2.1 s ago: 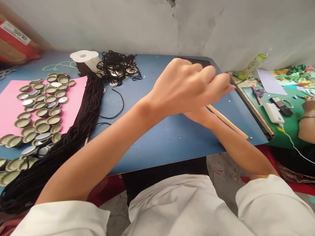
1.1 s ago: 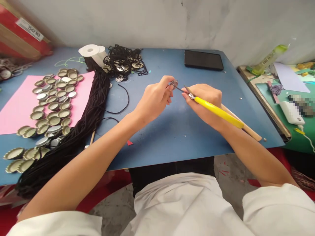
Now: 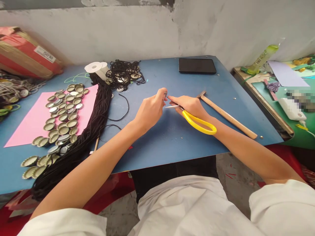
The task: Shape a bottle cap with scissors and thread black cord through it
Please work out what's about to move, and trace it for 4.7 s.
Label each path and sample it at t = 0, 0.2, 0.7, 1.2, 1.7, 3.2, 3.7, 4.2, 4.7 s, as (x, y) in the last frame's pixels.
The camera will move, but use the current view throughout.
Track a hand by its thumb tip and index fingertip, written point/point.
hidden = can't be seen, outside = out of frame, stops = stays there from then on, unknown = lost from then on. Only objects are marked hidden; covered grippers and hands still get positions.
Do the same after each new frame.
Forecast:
scissors with red and yellow handles: (184, 112) (184, 112) (182, 118) (178, 123) (176, 127) (181, 113) (182, 113) (177, 121) (175, 122)
metal bottle cap: (164, 96) (165, 95) hidden hidden hidden (164, 95) (165, 92) (165, 98) (163, 103)
left hand: (160, 102)/(167, 96) (160, 100)/(167, 95) (159, 104)/(166, 100) (155, 111)/(163, 110) (153, 118)/(158, 119) (162, 98)/(168, 98) (161, 96)/(169, 93) (156, 106)/(164, 102) (159, 104)/(162, 108)
right hand: (174, 105)/(165, 101) (171, 106)/(164, 100) (175, 108)/(165, 101) (173, 113)/(164, 110) (174, 115)/(169, 116) (173, 105)/(171, 108) (175, 103)/(165, 98) (175, 108)/(166, 107) (175, 111)/(166, 109)

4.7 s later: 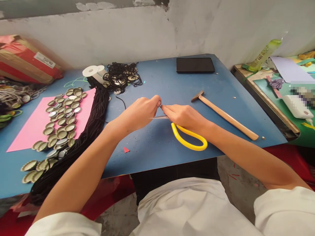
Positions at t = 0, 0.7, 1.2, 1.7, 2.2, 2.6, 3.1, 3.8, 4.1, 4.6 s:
scissors with red and yellow handles: (173, 123) (179, 117) (177, 115) (179, 122) (189, 115) (192, 112) (186, 119) (185, 125) (184, 118) (191, 112)
metal bottle cap: (160, 104) (161, 100) (160, 101) (158, 97) (157, 99) (161, 97) (159, 95) (161, 96) (159, 97) (160, 93)
left hand: (156, 106)/(159, 109) (159, 106)/(163, 105) (162, 102)/(162, 106) (158, 97)/(161, 101) (158, 98)/(162, 97) (162, 99)/(166, 98) (158, 99)/(164, 96) (162, 99)/(166, 102) (160, 98)/(163, 103) (163, 96)/(165, 85)
right hand: (172, 113)/(163, 110) (174, 109)/(168, 110) (166, 109)/(166, 116) (164, 110)/(157, 106) (167, 102)/(163, 116) (169, 99)/(165, 104) (168, 107)/(160, 111) (176, 109)/(163, 105) (168, 108)/(164, 116) (169, 101)/(161, 103)

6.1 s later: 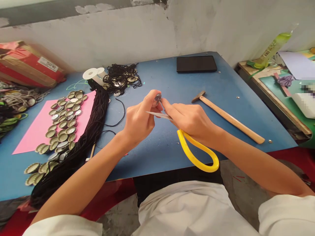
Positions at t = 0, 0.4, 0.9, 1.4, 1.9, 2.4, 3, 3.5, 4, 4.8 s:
scissors with red and yellow handles: (179, 131) (181, 126) (184, 118) (181, 127) (181, 124) (190, 109) (187, 109) (184, 102) (191, 93) (188, 104)
metal bottle cap: (158, 98) (158, 98) (159, 99) (159, 94) (158, 98) (158, 100) (156, 95) (152, 94) (160, 99) (156, 92)
left hand: (154, 106)/(162, 94) (154, 103)/(162, 97) (157, 100)/(162, 99) (158, 97)/(159, 101) (163, 97)/(157, 113) (164, 98)/(160, 112) (159, 95)/(154, 100) (156, 93)/(150, 100) (163, 100)/(155, 106) (157, 97)/(160, 89)
right hand: (172, 112)/(159, 103) (170, 110)/(160, 106) (166, 108)/(160, 110) (168, 111)/(161, 99) (168, 111)/(161, 112) (164, 101)/(164, 106) (161, 102)/(163, 100) (167, 118)/(167, 112) (166, 97)/(174, 98) (167, 100)/(163, 98)

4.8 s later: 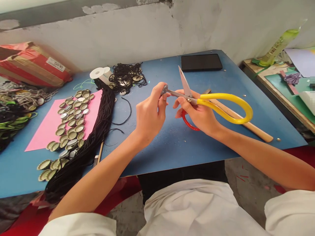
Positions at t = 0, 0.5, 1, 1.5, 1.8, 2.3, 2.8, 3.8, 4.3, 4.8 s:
scissors with red and yellow handles: (196, 102) (195, 104) (197, 107) (191, 121) (192, 117) (201, 109) (203, 109) (207, 98) (217, 87) (205, 90)
metal bottle cap: (164, 90) (166, 92) (166, 94) (168, 96) (167, 94) (163, 92) (167, 92) (161, 91) (183, 121) hidden
left hand: (165, 95)/(167, 87) (166, 97)/(168, 91) (167, 97)/(170, 100) (163, 102)/(171, 97) (164, 99)/(170, 96) (166, 90)/(167, 88) (172, 96)/(171, 85) (164, 96)/(167, 87) (181, 119)/(185, 110) (194, 112)/(189, 111)
right hand: (177, 98)/(170, 96) (175, 100)/(167, 96) (177, 103)/(170, 107) (184, 106)/(168, 101) (181, 106)/(167, 101) (180, 103)/(168, 102) (180, 102)/(172, 105) (179, 95)/(174, 97) (185, 79)/(184, 83) (174, 95)/(166, 91)

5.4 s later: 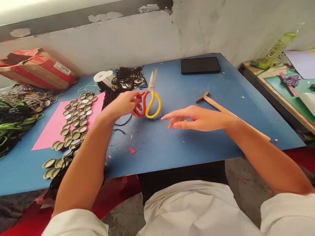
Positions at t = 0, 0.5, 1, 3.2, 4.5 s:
scissors with red and yellow handles: (149, 97) (154, 103) stops
metal bottle cap: hidden hidden hidden (183, 123) (172, 104)
black cord piece: (129, 120) (129, 118) (147, 95) (206, 112) (219, 104)
left hand: (145, 102)/(143, 103) (131, 117)/(124, 117) (141, 96)/(142, 96) (182, 123)/(187, 121) (173, 105)/(174, 106)
right hand: (173, 129)/(161, 123) (174, 128)/(163, 125) (173, 126)/(163, 125) (184, 92)/(188, 98) (170, 104)/(175, 110)

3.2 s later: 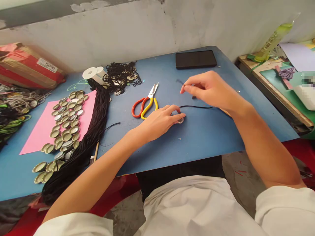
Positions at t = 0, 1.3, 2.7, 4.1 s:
metal bottle cap: (180, 120) (167, 101) (168, 100) (169, 103)
black cord piece: (202, 108) (212, 99) stops
left hand: (178, 120)/(183, 118) (169, 102)/(169, 102) (167, 101)/(168, 99) (167, 100)/(169, 101)
right hand: (178, 87)/(183, 94) (164, 101)/(171, 107) (168, 103)/(167, 102) (166, 101)/(172, 105)

